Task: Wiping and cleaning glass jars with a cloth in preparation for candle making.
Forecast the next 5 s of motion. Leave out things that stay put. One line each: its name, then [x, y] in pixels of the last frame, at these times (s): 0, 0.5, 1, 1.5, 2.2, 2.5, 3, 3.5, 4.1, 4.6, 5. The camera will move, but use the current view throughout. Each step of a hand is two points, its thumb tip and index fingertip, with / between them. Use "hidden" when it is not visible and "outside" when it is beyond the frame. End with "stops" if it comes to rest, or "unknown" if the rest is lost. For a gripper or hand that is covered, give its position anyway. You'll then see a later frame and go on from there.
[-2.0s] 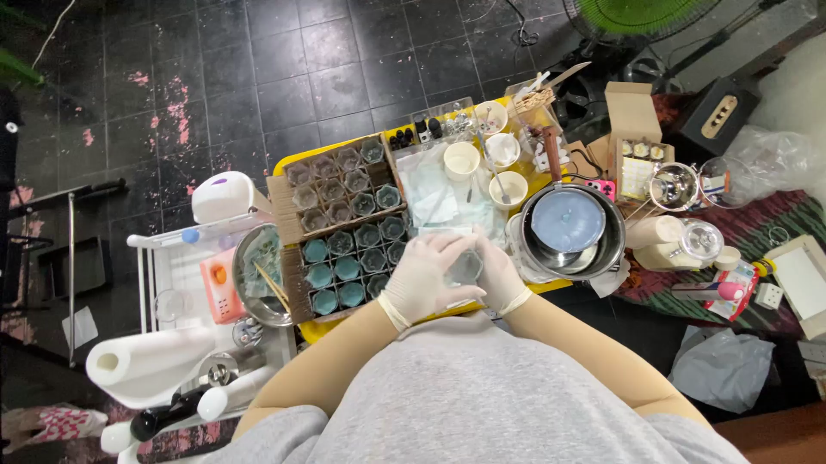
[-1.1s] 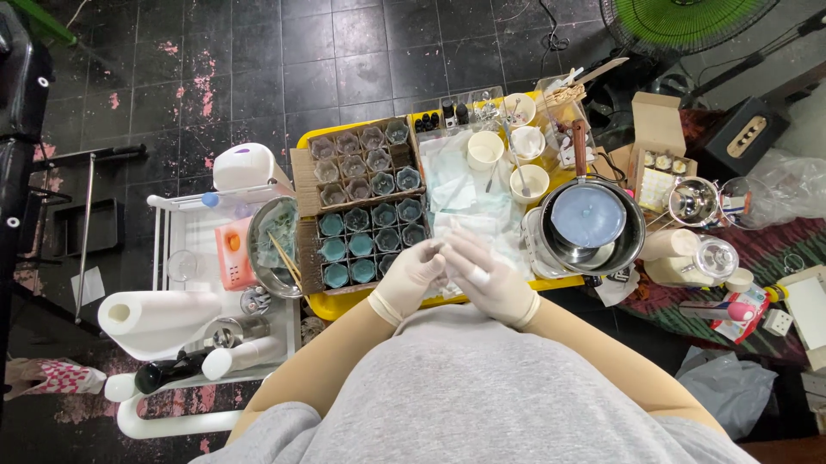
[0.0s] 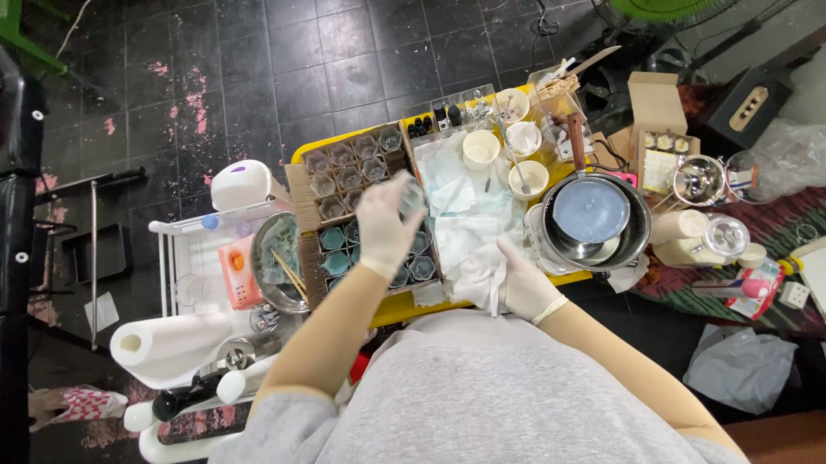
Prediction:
small faceted glass jar with blue tint: [409, 197] [403, 156] stops
small faceted glass jar with blue tint: [406, 185] [406, 185] [406, 185] [407, 182] [427, 196] [454, 245] [477, 272] [481, 256] [485, 253] [496, 259] [512, 262]
white wiping cloth: [483, 276] [488, 276] [492, 268] [497, 276] [488, 266] [481, 253] [496, 275] [515, 297] [508, 307] [515, 301] [535, 305]
left hand: [423, 212]/[408, 177] [411, 167]/[383, 150] [410, 189]/[381, 173] [414, 189]/[389, 177] [426, 199]/[404, 198] [449, 247]/[442, 236] [488, 288]/[469, 244] [481, 267]/[463, 221] [484, 266]/[477, 222] [496, 274]/[487, 228] [509, 280]/[506, 230]
right hand: [498, 241]/[470, 245] [500, 259]/[482, 244] [503, 251]/[481, 241] [505, 258]/[485, 253] [498, 254]/[476, 251] [491, 228]/[461, 221] [504, 264]/[471, 240] [515, 292]/[494, 238] [502, 305]/[498, 239] [517, 309]/[507, 244] [530, 295]/[517, 250]

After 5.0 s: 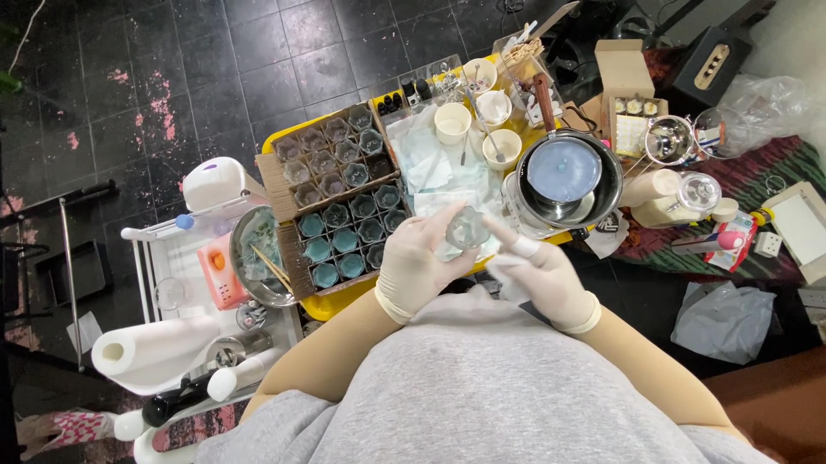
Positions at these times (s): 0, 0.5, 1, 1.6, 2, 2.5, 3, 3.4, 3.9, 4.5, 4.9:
small faceted glass jar with blue tint: [466, 228] [484, 233] [486, 235] [485, 237] [486, 244] [487, 251] [491, 251] [491, 246] [475, 239] [469, 243] [466, 242]
white wiping cloth: [506, 275] [581, 252] [576, 235] [580, 235] [583, 235] [590, 233] [598, 231] [604, 229] [512, 290] [507, 286] [498, 283]
left hand: [475, 251]/[465, 202] [492, 255]/[483, 209] [494, 255]/[486, 211] [492, 258]/[487, 215] [494, 264]/[489, 223] [495, 270]/[489, 229] [499, 271]/[494, 230] [495, 268]/[493, 226] [481, 266]/[487, 211] [472, 267]/[470, 209] [477, 269]/[473, 208]
right hand: [499, 266]/[485, 223] [578, 248]/[599, 190] [582, 237]/[579, 182] [586, 237]/[575, 188] [585, 237]/[587, 189] [602, 225]/[591, 171] [602, 231]/[595, 182] [602, 226]/[621, 174] [518, 280]/[497, 211] [503, 275]/[480, 222] [497, 278]/[473, 228]

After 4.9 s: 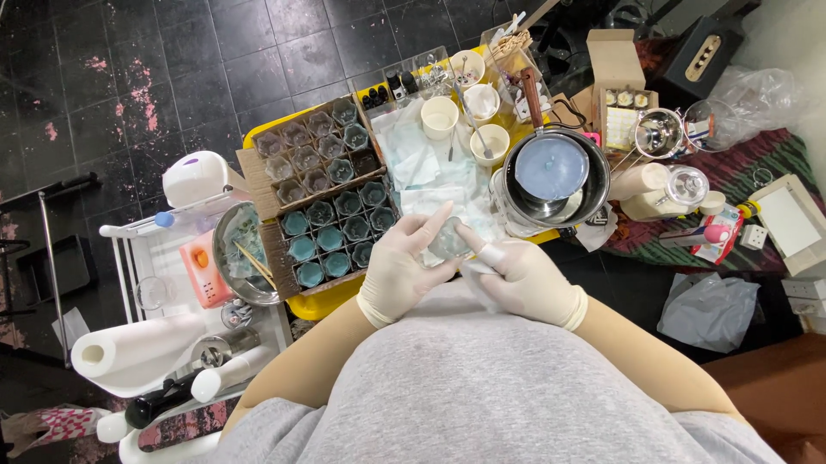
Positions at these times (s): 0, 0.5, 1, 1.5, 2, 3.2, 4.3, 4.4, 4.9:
small faceted glass jar with blue tint: [448, 238] [465, 233] [468, 239] [462, 240] [463, 239] [454, 231] stops
white wiping cloth: [480, 280] [524, 269] [564, 250] [572, 237] [580, 236] [509, 269] [494, 280] [506, 278] [569, 250]
left hand: [458, 266]/[454, 204] [468, 257]/[465, 199] [473, 264]/[471, 207] [466, 265]/[467, 208] [467, 263]/[466, 208] [451, 255]/[435, 184] [462, 249]/[452, 185] [463, 246]/[453, 185] [454, 243]/[450, 193]
right hand: [480, 275]/[456, 224] [522, 249]/[488, 200] [569, 235]/[577, 173] [580, 233]/[573, 175] [591, 237]/[571, 188] [503, 250]/[480, 221] [489, 269]/[471, 215] [499, 261]/[482, 216] [575, 240]/[577, 174]

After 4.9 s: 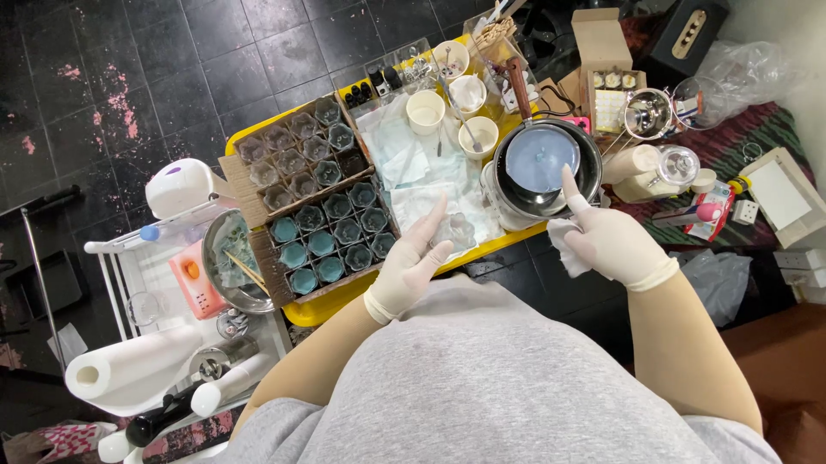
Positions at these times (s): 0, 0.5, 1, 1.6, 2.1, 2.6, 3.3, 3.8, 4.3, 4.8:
small faceted glass jar with blue tint: [456, 233] [458, 241] [460, 242] [462, 247] [461, 246] [461, 247] [440, 252] [437, 247] [445, 248] [449, 243]
white wiping cloth: [567, 245] [575, 248] [582, 247] [574, 227] [573, 221] [578, 221] [497, 280] [479, 278] [489, 278] [533, 272]
left hand: [450, 245]/[443, 193] [451, 252]/[453, 204] [453, 252]/[454, 205] [454, 256]/[457, 207] [453, 255]/[456, 208] [450, 256]/[454, 209] [418, 233]/[455, 206] [432, 245]/[443, 208] [429, 225]/[454, 209] [443, 254]/[455, 205]
right hand: [573, 235]/[571, 167] [567, 229]/[563, 167] [579, 229]/[571, 178] [584, 213]/[571, 159] [578, 217]/[571, 168] [584, 215]/[590, 171] [488, 264]/[453, 230] [475, 267]/[446, 226] [478, 260]/[450, 230] [529, 254]/[494, 215]

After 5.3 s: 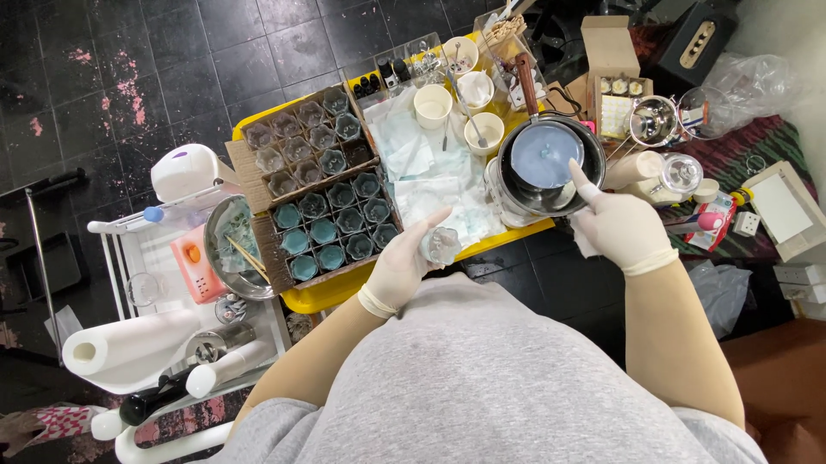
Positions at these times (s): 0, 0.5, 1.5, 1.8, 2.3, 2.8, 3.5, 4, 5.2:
small faceted glass jar with blue tint: [440, 245] [439, 246] [432, 238] [415, 237] [425, 243] [444, 254] [421, 259] [357, 163] [351, 160]
white wiping cloth: [582, 235] [587, 228] [464, 239] [439, 242] [450, 215] [446, 225] [461, 234] [469, 239] [452, 245]
left hand: [429, 233]/[450, 209] [423, 226]/[451, 211] [451, 262]/[436, 214] [439, 246]/[424, 207] [445, 260]/[436, 217] [450, 266]/[448, 231] [423, 245]/[438, 233] [374, 176]/[353, 162] [336, 152]/[303, 142]
right hand: [582, 214]/[573, 163] [596, 208]/[582, 173] [464, 237]/[435, 212] [459, 254]/[439, 223] [462, 213]/[442, 194] [454, 214]/[439, 216] [432, 264]/[417, 253] [480, 213]/[458, 206] [474, 221]/[450, 213]

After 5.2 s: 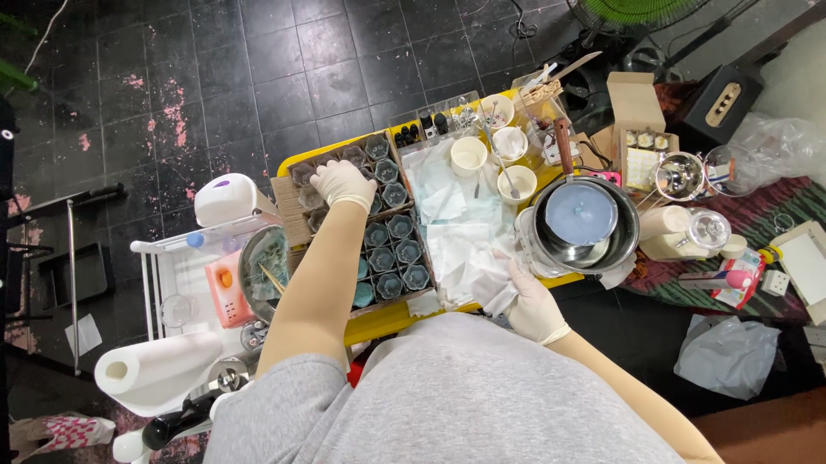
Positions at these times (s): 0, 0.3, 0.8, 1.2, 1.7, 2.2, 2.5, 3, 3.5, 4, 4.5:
small clear faceted glass jar: hidden hidden [362, 174] [441, 281] [461, 304] [497, 340] [499, 333] [491, 337] [494, 334] [468, 307] [429, 274]
white wiping cloth: [490, 284] [482, 283] [487, 272] [481, 245] [469, 256] [498, 270] [504, 299] [498, 279] [498, 281] [480, 251] [460, 273]
left hand: [375, 184]/[345, 172] [373, 181]/[351, 179] [367, 173]/[343, 182] [450, 265]/[445, 258] [478, 280]/[459, 272] [497, 315]/[494, 280] [500, 315]/[491, 276] [487, 317]/[486, 281] [500, 333]/[491, 274] [485, 301]/[467, 261] [432, 248]/[440, 240]
right hand: [515, 262]/[489, 251] [481, 297]/[487, 249] [495, 285]/[481, 256] [488, 274]/[484, 229] [476, 278]/[479, 233] [493, 274]/[470, 258] [496, 237]/[462, 272] [478, 283]/[468, 264] [485, 268]/[470, 245] [496, 256]/[485, 250] [484, 290]/[466, 267]

